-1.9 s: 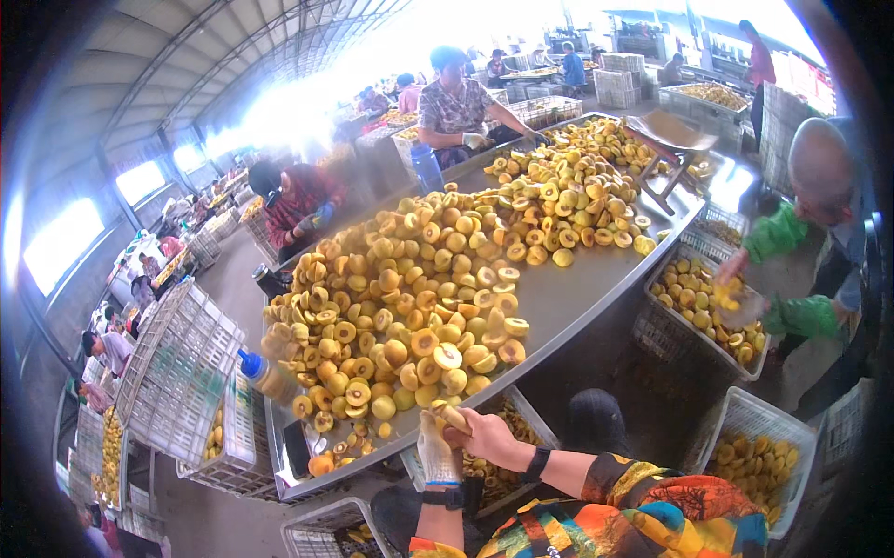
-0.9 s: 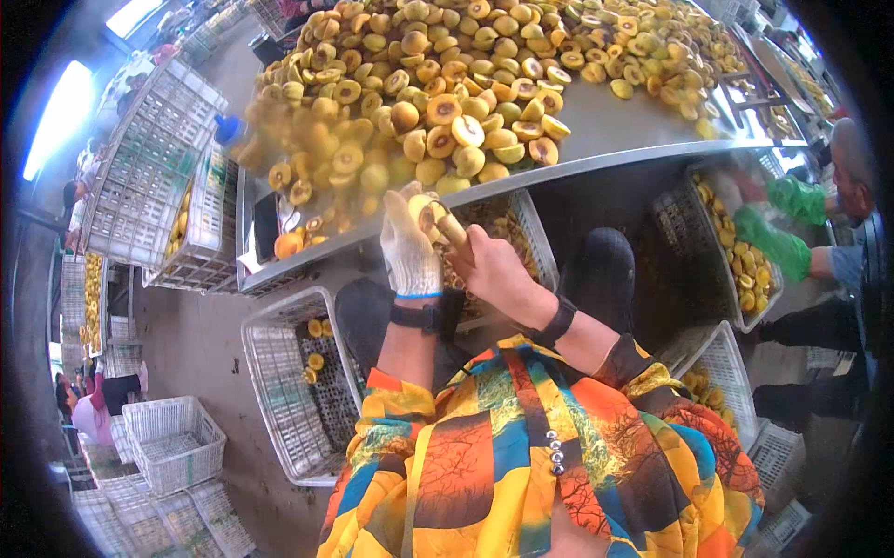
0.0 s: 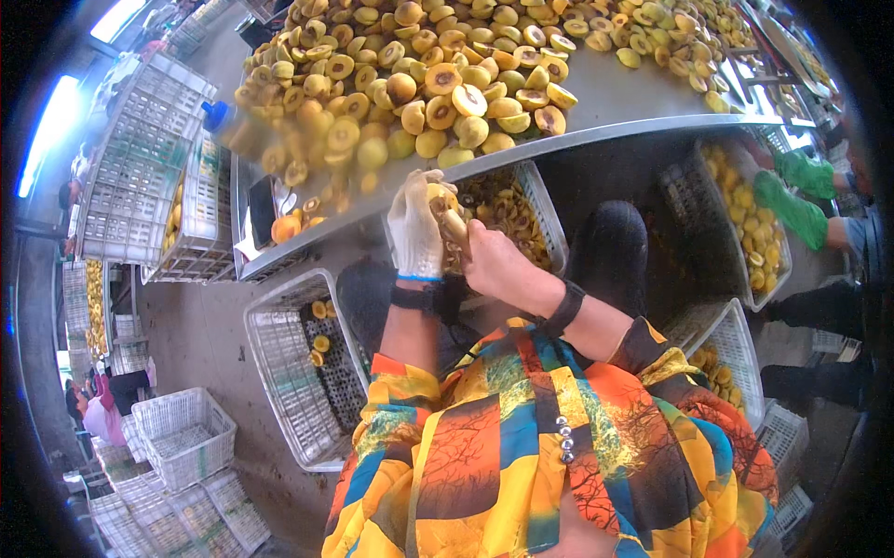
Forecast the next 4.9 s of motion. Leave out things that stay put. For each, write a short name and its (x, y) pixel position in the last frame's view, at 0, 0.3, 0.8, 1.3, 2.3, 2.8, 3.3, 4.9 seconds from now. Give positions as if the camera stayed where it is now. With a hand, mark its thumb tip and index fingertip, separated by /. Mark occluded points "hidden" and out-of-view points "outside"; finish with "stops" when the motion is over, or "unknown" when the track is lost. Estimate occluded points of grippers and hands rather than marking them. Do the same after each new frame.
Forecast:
wooden-handled pitting knife: (453, 223) (447, 234) (455, 249) (452, 259) (482, 170) (455, 216) (449, 228) (434, 251)
yellow peach half: (440, 198) (432, 204) (451, 218) (372, 230) hidden hidden hidden hidden
yellow peach half: hidden hidden hidden hidden (451, 179) (427, 211) (427, 210) (354, 230)
left hand: (412, 174)/(437, 177) (407, 181)/(429, 182) (437, 183)/(459, 195) (341, 199)/(370, 199) (443, 187)/(432, 144) (383, 196)/(415, 185) (380, 196)/(415, 188) (334, 201)/(360, 205)
right hand: (469, 260)/(472, 241) (455, 263)/(452, 258) (456, 281)/(461, 280) (459, 296)/(457, 294) (465, 194)/(472, 168) (451, 238)/(470, 223) (455, 255)/(469, 245) (440, 281)/(437, 280)

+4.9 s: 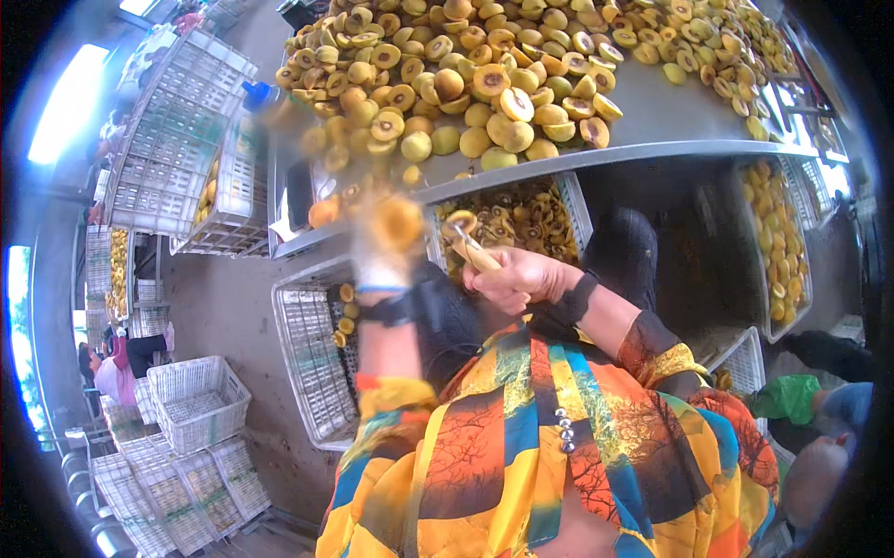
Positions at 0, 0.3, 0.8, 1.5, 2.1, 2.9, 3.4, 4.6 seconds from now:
wooden-handled pitting knife: (474, 252) (485, 262) (533, 205) (491, 221) (484, 240) (485, 251) (505, 271) (600, 195)
yellow peach half: (416, 146) (416, 146) (440, 149) (455, 210) (469, 216) (480, 221) hidden hidden
left hand: (378, 193)/(402, 198) (363, 184)/(347, 177) (431, 130)/(450, 135) (421, 186)/(453, 190) (442, 179)/(474, 192) (471, 179)/(494, 198) (326, 240)/(315, 238) (552, 146)/(531, 134)
right hand: (477, 283)/(474, 281) (492, 288)/(502, 272) (520, 230)/(533, 196) (484, 242)/(505, 230) (493, 269)/(501, 253) (481, 287)/(485, 282) (519, 287)/(526, 278) (582, 206)/(582, 210)

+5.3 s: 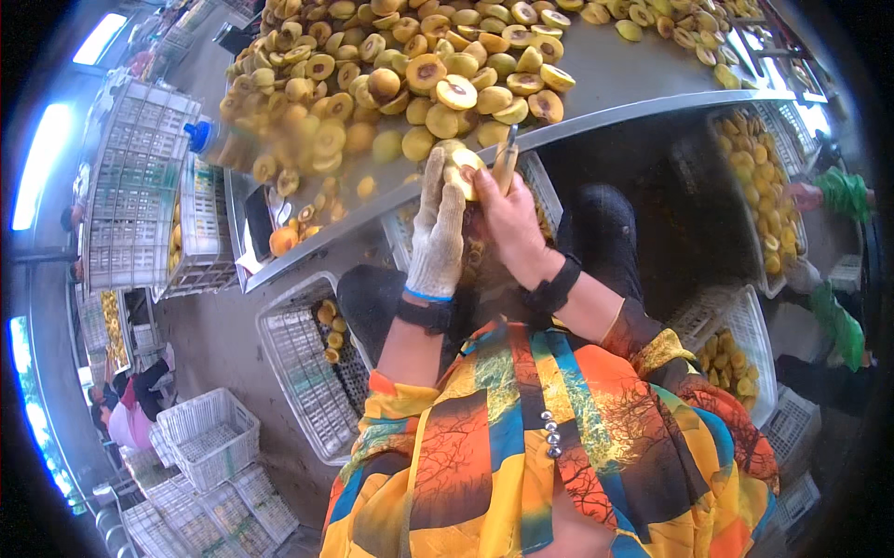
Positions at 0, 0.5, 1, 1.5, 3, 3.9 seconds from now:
wooden-handled pitting knife: (504, 163) (455, 213) (447, 232) (441, 252) (451, 190) (449, 250)
yellow peach half: (464, 172) (431, 195) (426, 207) (430, 213) hidden hidden
left hand: (453, 185)/(441, 158) (385, 180)/(415, 168) (394, 178)/(423, 179) (399, 177)/(428, 183) (367, 214)/(415, 210) (386, 221)/(409, 208)
right hand: (477, 172)/(474, 176) (453, 239)/(472, 229) (447, 257)/(455, 247) (444, 285)/(439, 283) (431, 231)/(437, 213) (457, 279)/(465, 261)

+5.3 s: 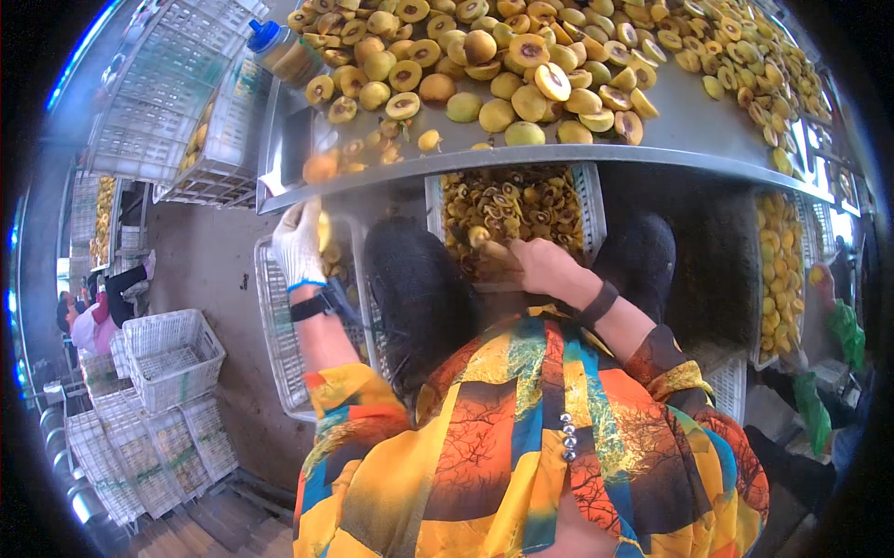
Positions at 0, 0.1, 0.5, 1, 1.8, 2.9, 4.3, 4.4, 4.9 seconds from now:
wooden-handled pitting knife: (494, 251) (503, 254) (534, 243) (528, 168) (505, 213) (494, 234) (532, 197) (514, 188) (498, 200)
yellow peach half: (402, 106) (402, 106) (433, 134) (483, 185) (466, 204) (489, 203) hidden hidden hidden
greenish-yellow peach half: (464, 107) (464, 107) (464, 107) (464, 107) (464, 107) (464, 107) (465, 119) (460, 132) (485, 184)
left hand: (308, 195)/(314, 198) (311, 182)/(292, 177) (429, 96)/(423, 96) (484, 210)/(474, 152) (428, 176)/(462, 176) (462, 160)/(490, 177) (456, 105)/(472, 102) (421, 108)/(462, 115) (447, 146)/(484, 155)
right hand: (514, 272)/(520, 257) (515, 269)/(522, 255) (533, 266)/(543, 249) (511, 187)/(503, 181) (496, 235)/(514, 217) (497, 265)/(506, 245) (528, 231)/(542, 212) (511, 217)/(523, 194) (503, 232)/(516, 220)

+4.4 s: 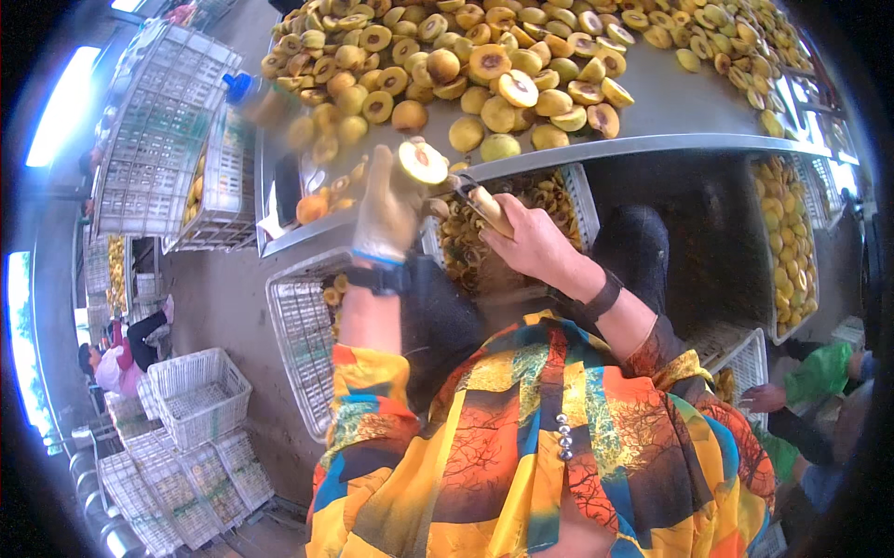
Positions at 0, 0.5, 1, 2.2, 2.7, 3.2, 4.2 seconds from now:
wooden-handled pitting knife: (486, 206) (473, 221) (470, 244) (529, 247) (473, 215) (476, 231) (471, 220)
greenish-yellow peach half: (422, 163) (454, 209) (457, 220) hidden hidden hidden hidden
yellow peach half: (467, 134) (467, 134) (467, 134) hidden (450, 204) (457, 215) (440, 207)
left hand: (381, 147)/(424, 144) (411, 180)/(451, 179) (424, 187)/(448, 191) (475, 131)/(460, 121) (404, 176)/(442, 170) (426, 172)/(461, 188) (393, 189)/(431, 177)
right hand: (488, 235)/(497, 209) (483, 251)/(494, 236) (480, 270)/(486, 257) (529, 266)/(543, 250) (476, 239)/(491, 226) (490, 262)/(496, 245) (461, 242)/(485, 237)

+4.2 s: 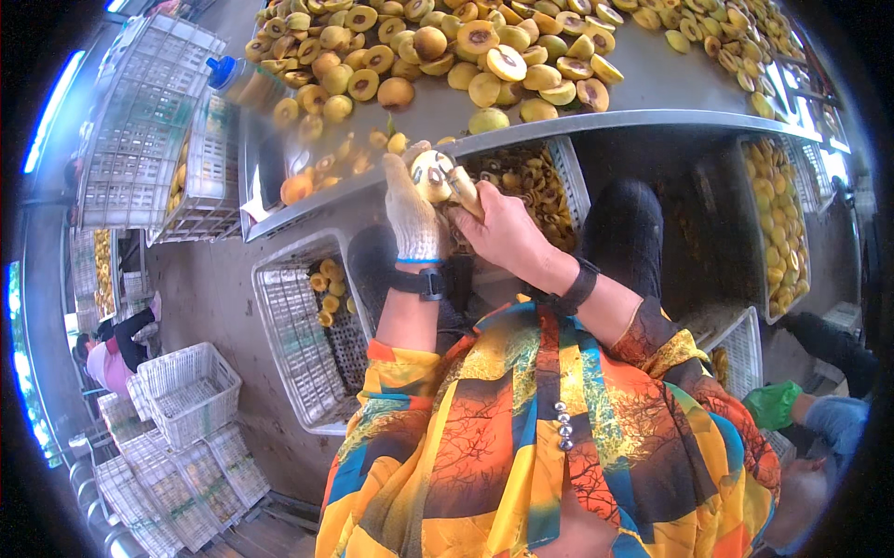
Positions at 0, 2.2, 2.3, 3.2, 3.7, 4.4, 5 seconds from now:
wooden-handled pitting knife: (464, 190) (469, 242) (472, 241) (478, 189) (483, 188) (472, 217) (484, 240)
yellow peach half: (485, 89) (485, 89) (485, 89) (458, 176) (468, 167) (463, 184) hidden
left hand: (383, 158)/(423, 147) (365, 134)/(345, 120) (397, 110)/(371, 93) (421, 145)/(445, 146) (432, 145)/(455, 140) (441, 145)/(465, 159) (320, 178)/(299, 170)
right hand: (454, 212)/(478, 208) (488, 267)/(493, 254) (488, 267)/(495, 253) (483, 215)/(497, 202) (489, 219)/(501, 207) (475, 252)/(479, 247) (497, 256)/(500, 245)

